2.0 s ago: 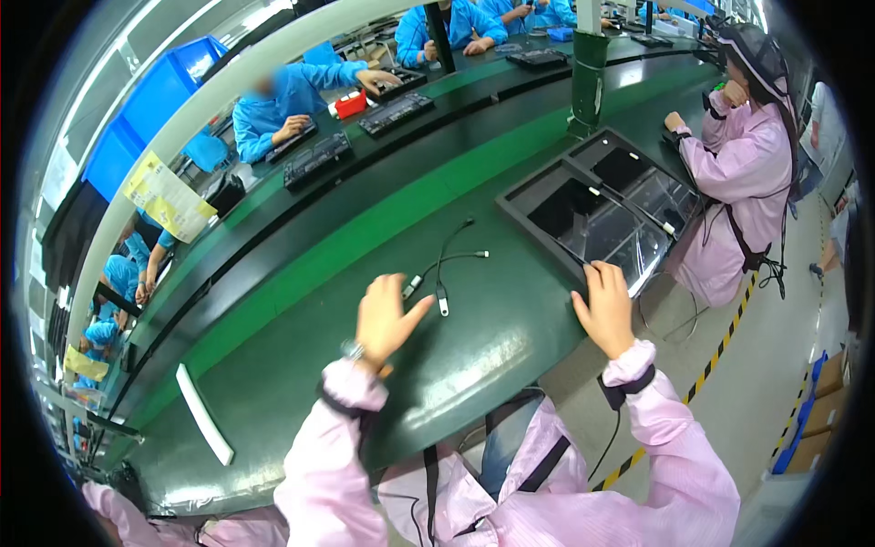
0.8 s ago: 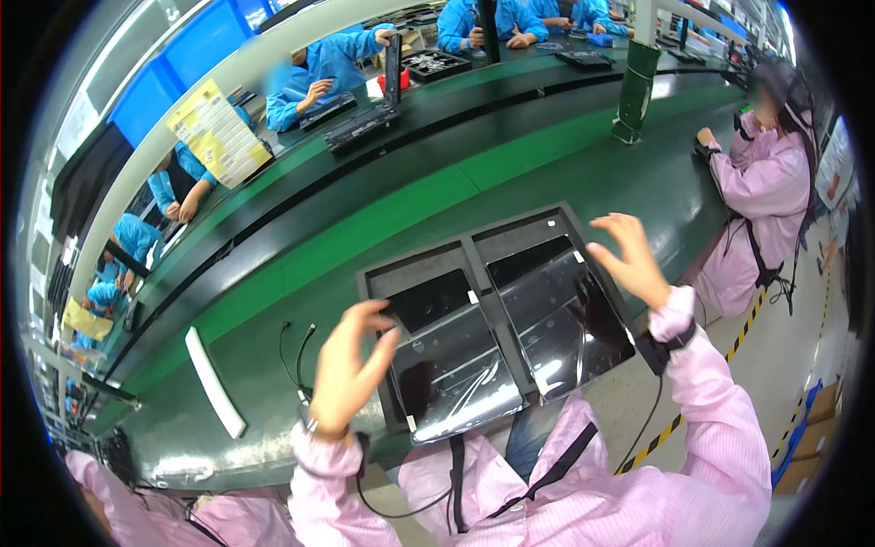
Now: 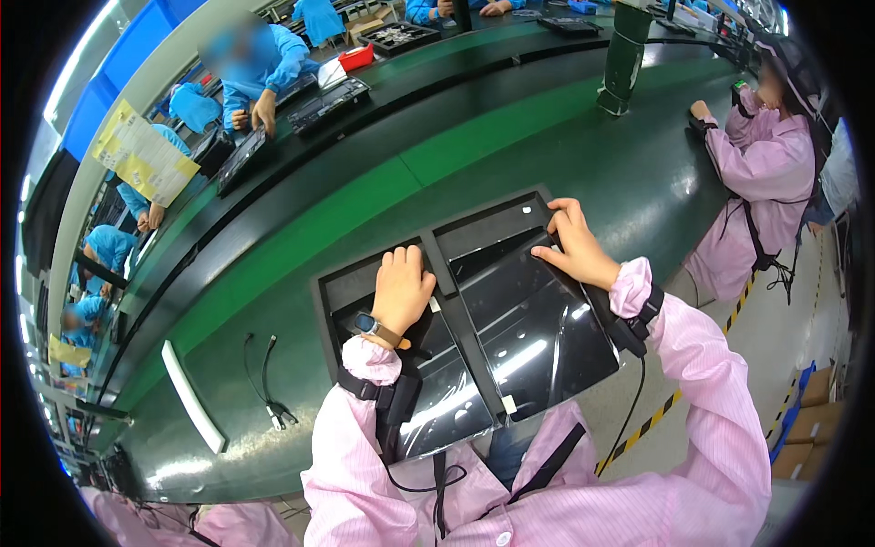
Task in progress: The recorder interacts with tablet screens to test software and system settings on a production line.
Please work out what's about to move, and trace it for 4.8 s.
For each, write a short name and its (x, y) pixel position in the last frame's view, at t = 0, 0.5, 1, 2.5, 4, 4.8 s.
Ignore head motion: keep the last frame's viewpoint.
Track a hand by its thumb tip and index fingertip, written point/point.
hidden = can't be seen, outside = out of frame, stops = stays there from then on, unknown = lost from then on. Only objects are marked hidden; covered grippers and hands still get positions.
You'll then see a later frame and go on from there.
left hand: (424, 273)/(417, 264) (435, 402)/(423, 373) (630, 441)/(627, 413) (288, 402)/(284, 402) (315, 402)/(310, 376) (328, 442)/(309, 415)
right hand: (538, 250)/(553, 231) (666, 248)/(653, 253) (765, 267)/(760, 284) (398, 542)/(383, 516) (540, 281)/(538, 252) (586, 285)/(580, 271)

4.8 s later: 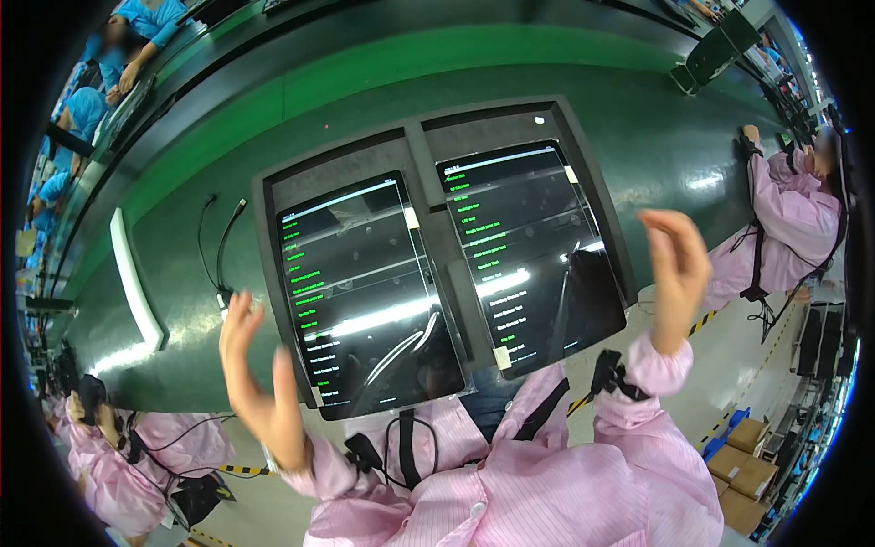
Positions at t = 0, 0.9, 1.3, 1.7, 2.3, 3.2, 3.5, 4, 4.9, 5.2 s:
white charging cable: hidden hidden hidden hidden hidden (536, 405) (541, 420) (525, 426) (558, 380) (483, 464)
black charging cable: hidden hidden hidden hidden hidden (555, 409) (554, 420) (505, 424) (483, 457) (474, 468)
left hand: (297, 362)/(275, 321) (598, 469)/(604, 428) outside outside (409, 442)/(400, 432) (477, 416)/(464, 408) (449, 426)/(451, 407) unknown
right hand: (656, 236)/(652, 219) (637, 491)/(628, 468) (402, 517)/(382, 473) (386, 513)/(366, 474) (559, 319)/(562, 304) (612, 403)/(608, 395) (638, 408)/(639, 398) (545, 431)/(542, 420) (519, 449)/(517, 439) (497, 470)/(488, 457)

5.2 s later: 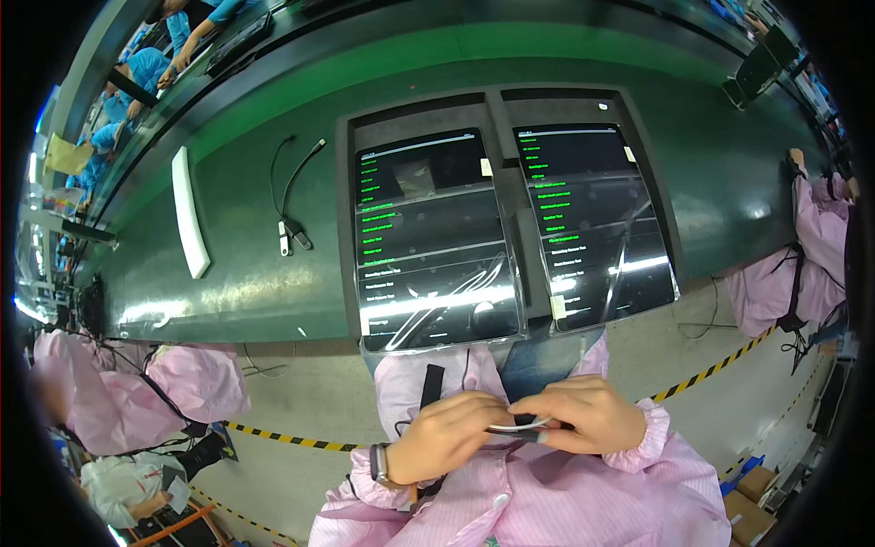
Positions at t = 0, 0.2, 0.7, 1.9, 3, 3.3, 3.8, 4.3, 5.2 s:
white charging cable: (520, 428) (549, 414) (742, 394) (615, 336) (628, 330) (622, 332) (627, 349) stops
black charging cable: (509, 432) (466, 424) (369, 420) (516, 189) (514, 195) (513, 194) (563, 118) (508, 361) (456, 361)
left hand: (491, 435)/(504, 418) (457, 428)/(474, 415) (266, 456)/(305, 465) (547, 126)/(528, 128) (547, 111)/(522, 121) (545, 111)/(521, 119) (559, 138)/(531, 156) (436, 376)/(434, 368) (415, 193)/(388, 144)
right hand: (533, 436)/(527, 419) (581, 416)/(579, 400) (801, 381)/(793, 388) (604, 343)/(593, 363) (622, 337)/(612, 359) (617, 337)/(607, 358) (638, 321)/(633, 327) (512, 361)/(493, 387) (456, 352)/(456, 388)

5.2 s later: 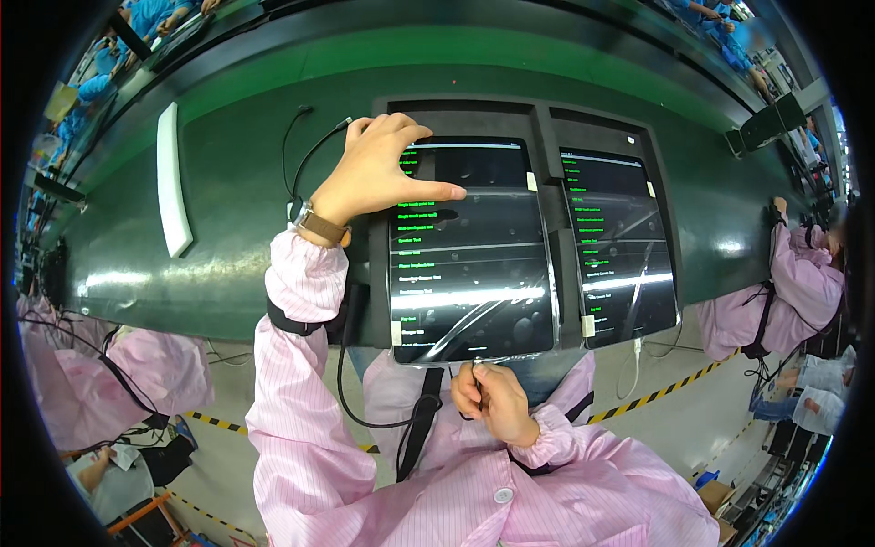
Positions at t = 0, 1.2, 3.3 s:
black charging cable: (477, 372) (468, 388) (468, 388)
left hand: (453, 195)/(421, 136) (415, 317)/(384, 245) unknown
right hand: (479, 363)/(476, 398) (699, 277)/(702, 256) (714, 208)/(704, 216)

